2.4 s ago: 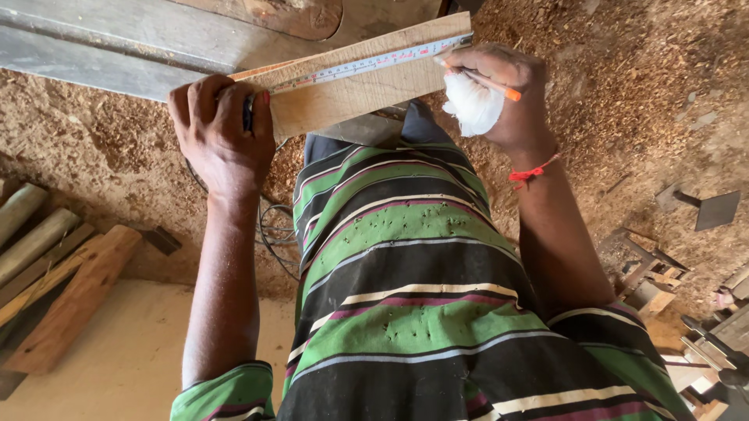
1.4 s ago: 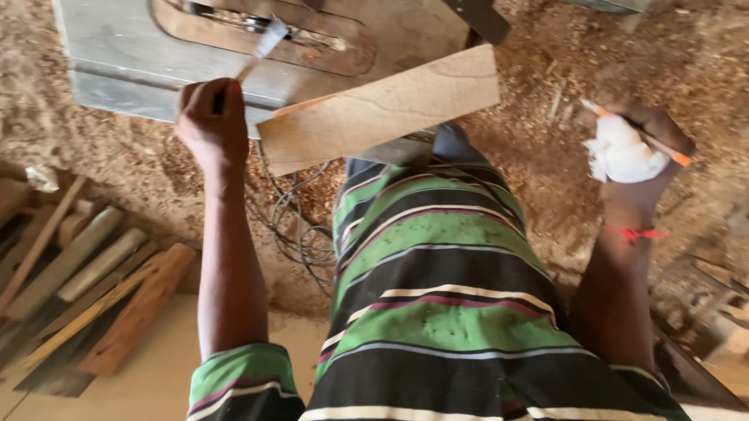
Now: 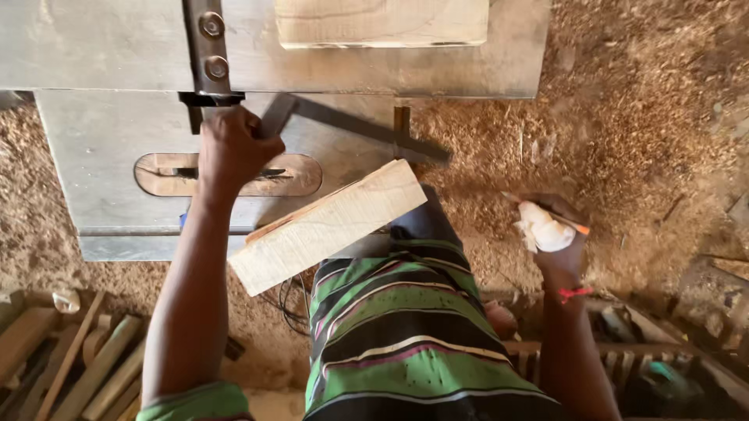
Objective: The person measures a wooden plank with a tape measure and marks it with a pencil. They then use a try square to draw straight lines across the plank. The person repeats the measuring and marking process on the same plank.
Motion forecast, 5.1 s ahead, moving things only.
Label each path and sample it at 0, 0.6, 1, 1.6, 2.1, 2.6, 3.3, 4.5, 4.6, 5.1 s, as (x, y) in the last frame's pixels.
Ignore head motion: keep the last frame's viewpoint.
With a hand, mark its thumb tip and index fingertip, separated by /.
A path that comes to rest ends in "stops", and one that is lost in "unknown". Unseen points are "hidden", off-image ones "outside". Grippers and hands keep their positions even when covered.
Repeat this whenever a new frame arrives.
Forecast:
orange pencil: (548, 213) (463, 222) (459, 226) (447, 214) (435, 201) (446, 235) (446, 204) (493, 231) (502, 234) (488, 226)
dark metal try square: (334, 119) (364, 198) (392, 211) (399, 208) (399, 208) (398, 209) (399, 209) (377, 185) (390, 188) (385, 196)
left hand: (271, 139)/(255, 128) (322, 171)/(321, 158) (378, 199)/(347, 164) (386, 193)/(353, 162) (387, 193)/(351, 167) (386, 194)/(350, 165) (384, 193)/(349, 169) (401, 266)/(386, 226) (367, 238)/(365, 217) (363, 229)/(346, 202)
right hand: (532, 209)/(525, 201) (447, 216)/(443, 204) (444, 221)/(439, 209) (428, 210)/(432, 196) (411, 196)/(414, 178) (415, 236)/(424, 221) (408, 210)/(417, 201) (465, 212)/(463, 199) (474, 208)/(471, 199) (454, 204)/(454, 197)

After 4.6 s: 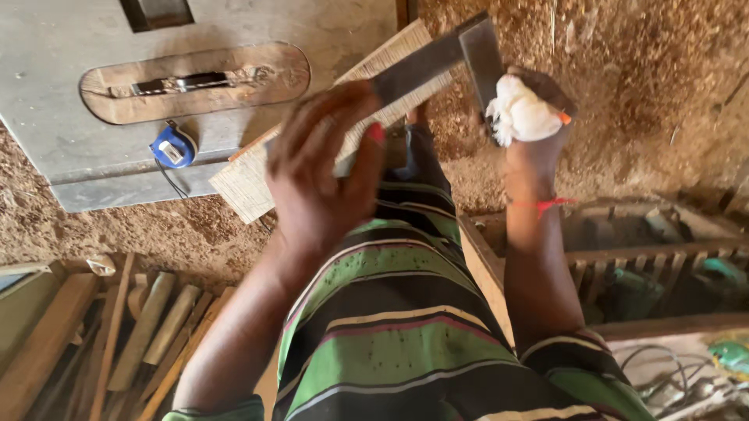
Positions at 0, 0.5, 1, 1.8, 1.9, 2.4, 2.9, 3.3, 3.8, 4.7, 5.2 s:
orange pencil: (557, 112) (537, 105) (546, 110) (578, 90) (551, 80) (497, 50) (435, 119) (437, 115) (413, 121) (559, 116) (557, 106)
dark metal try square: (404, 72) (400, 90) (412, 90) (422, 90) (424, 91) (427, 101) (447, 84) (432, 94) (457, 78) (418, 89) (415, 71)
left hand: (381, 127)/(375, 95) (376, 134)/(351, 101) (383, 135)/(363, 103) (388, 124)/(373, 99) (393, 128)/(376, 99) (408, 129)/(391, 104) (407, 133)/(391, 106) (406, 133)/(390, 107) (399, 134)/(385, 106) (384, 99)/(364, 76) (394, 104)/(373, 78)
right hand: (518, 83)/(513, 71) (489, 83)/(489, 74) (503, 89)/(500, 80) (532, 72)/(525, 61) (554, 72)/(528, 62) (469, 70)/(470, 64) (405, 127)/(423, 99) (418, 110)/(428, 91) (407, 124)/(411, 115) (520, 94)/(521, 79) (506, 88)/(517, 68)

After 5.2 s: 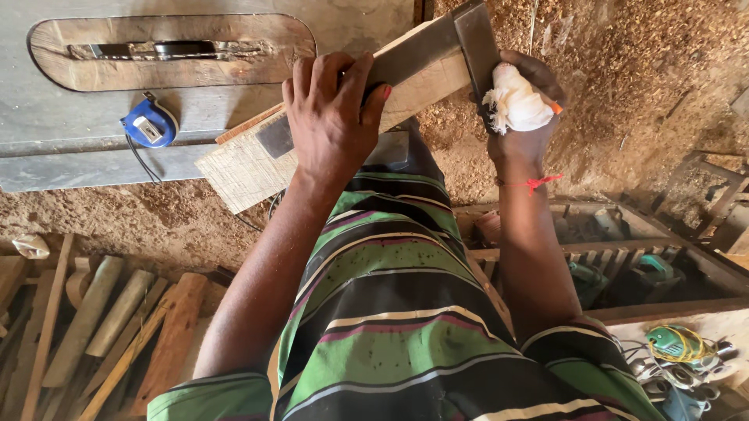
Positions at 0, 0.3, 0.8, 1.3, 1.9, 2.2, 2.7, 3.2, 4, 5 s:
orange pencil: (548, 102) (544, 103) (499, 87) (511, 73) (415, 128) (539, 53) (523, 154) (516, 155) (573, 102) (535, 55)
dark metal try square: (410, 54) (410, 54) (410, 54) (411, 54) (408, 55) (411, 52) (417, 91) (420, 67) (417, 58) (417, 58)
left hand: (388, 89)/(367, 57) (390, 91)/(368, 59) (387, 89)/(367, 57) (390, 86)/(369, 56) (384, 86)/(364, 57) (384, 87)/(364, 58) (416, 95)/(356, 22) (453, 86)/outside (451, 84)/outside (452, 91)/(392, 1)
right hand: (498, 80)/(510, 59) (495, 84)/(510, 59) (534, 75)/(472, 79) (456, 77)/(471, 61) (404, 107)/(412, 92) (501, 39)/(513, 16) (486, 158)/(482, 139) (481, 135)/(474, 126) (545, 101)/(535, 88) (476, 69)/(478, 48)

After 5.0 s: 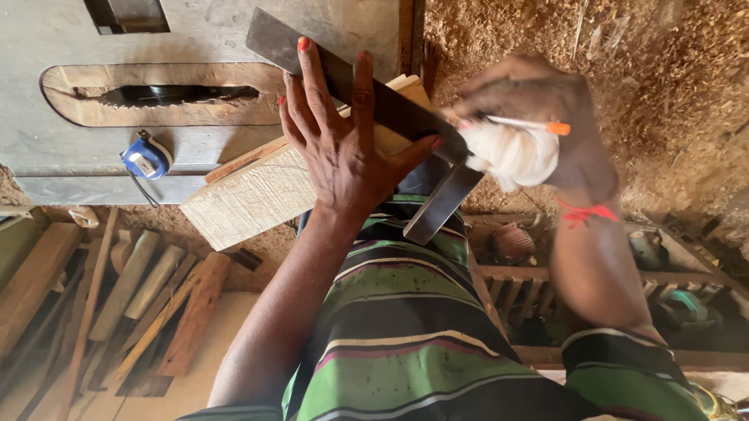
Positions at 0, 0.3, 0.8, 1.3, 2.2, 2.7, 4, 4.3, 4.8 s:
orange pencil: (513, 122) (508, 128) (544, 130) (526, 125) (536, 133) (579, 338) (466, 146) (459, 167) (447, 181)
dark metal try square: (394, 110) (392, 110) (400, 110) (402, 111) (469, 124) (428, 168) (401, 144) stops
left hand: (436, 139)/(363, 59) (436, 138)/(363, 61) (441, 134)/(362, 57) (436, 134)/(364, 60) (487, 244)/(460, 137) (393, 106)/(383, 86) (411, 96)/(405, 55) (411, 90)/(413, 68) (415, 91)/(415, 58)
right hand: (451, 129)/(453, 109) (451, 122)/(449, 108) (489, 154)/(487, 132) (468, 130)/(472, 100) (539, 177)/(549, 128) (540, 391)/(594, 311) (439, 140)/(452, 120) (415, 154)/(434, 145) (410, 167)/(425, 152)

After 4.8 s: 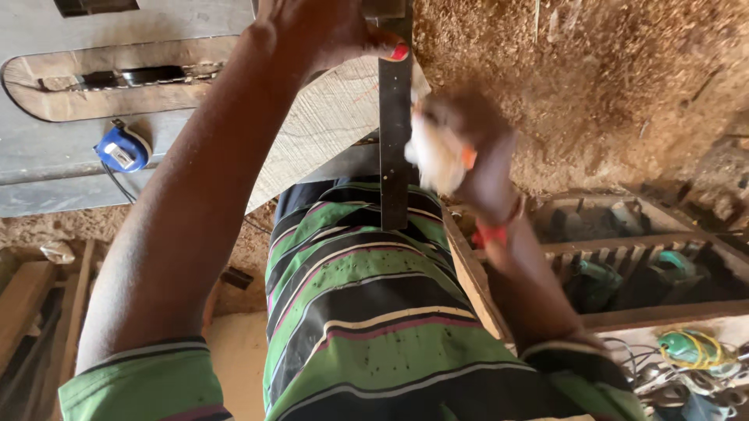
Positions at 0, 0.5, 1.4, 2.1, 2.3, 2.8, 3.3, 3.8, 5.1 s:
blue tape measure: (123, 151) (123, 151) (123, 151) (123, 151) (123, 151) (123, 151) (123, 151) (123, 151) (315, 231)
orange pencil: (445, 136) (491, 148) hidden (585, 262) (573, 282) (592, 294) (586, 271) (558, 214) (365, 204)
dark metal try square: (396, 105) (399, 84) outside (154, 50) stops
pale wooden plank with orange-stained end: hidden hidden outside outside (240, 13) (213, 62) (316, 108) (315, 119) (322, 118)
left hand: (400, 52)/(396, 19) (385, 30)/outside outside outside (144, 28)/(264, 40) (130, 54)/(242, 56) (317, 161)/(301, 104) (323, 161)/(306, 108) (353, 258)/(294, 211)
right hand: (404, 128)/(419, 107) (463, 153)/(475, 133) (638, 152)/(594, 114) (602, 284)/(553, 234) (582, 272)/(538, 260) (558, 253)/(527, 268) (599, 303)/(580, 229) (554, 253)/(551, 188) (345, 240)/(328, 201)

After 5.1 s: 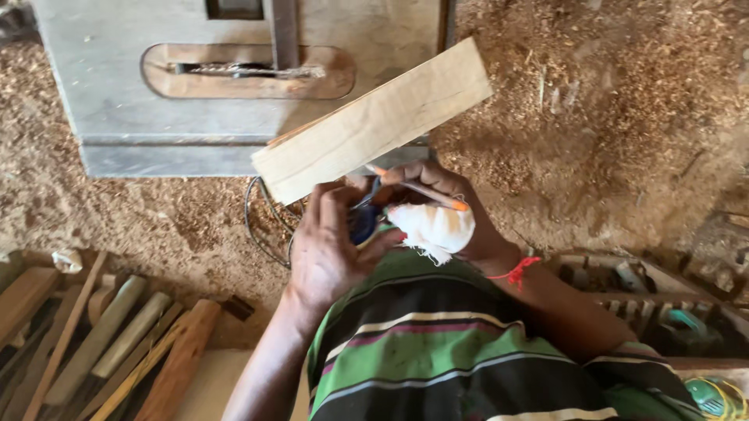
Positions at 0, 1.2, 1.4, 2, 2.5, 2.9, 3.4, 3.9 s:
blue tape measure: (363, 221) (276, 188) (282, 185) (303, 180) (305, 179) (306, 178) stops
orange pencil: (419, 188) (552, 90) (529, 88) (526, 79) (523, 85) (526, 98) (503, 92) (511, 99)
left hand: (405, 235)/(360, 185) (291, 164)/(288, 163) (296, 157)/(291, 156) (315, 156)/(305, 152) (315, 157)/(307, 153) stops
right hand: (397, 220)/(387, 184) (525, 88)/(516, 72) (488, 92)/(491, 76) (485, 87)/(487, 75) (483, 97)/(487, 80) (479, 109)/(485, 96) (470, 98)/(467, 85) (463, 114)/(468, 96)

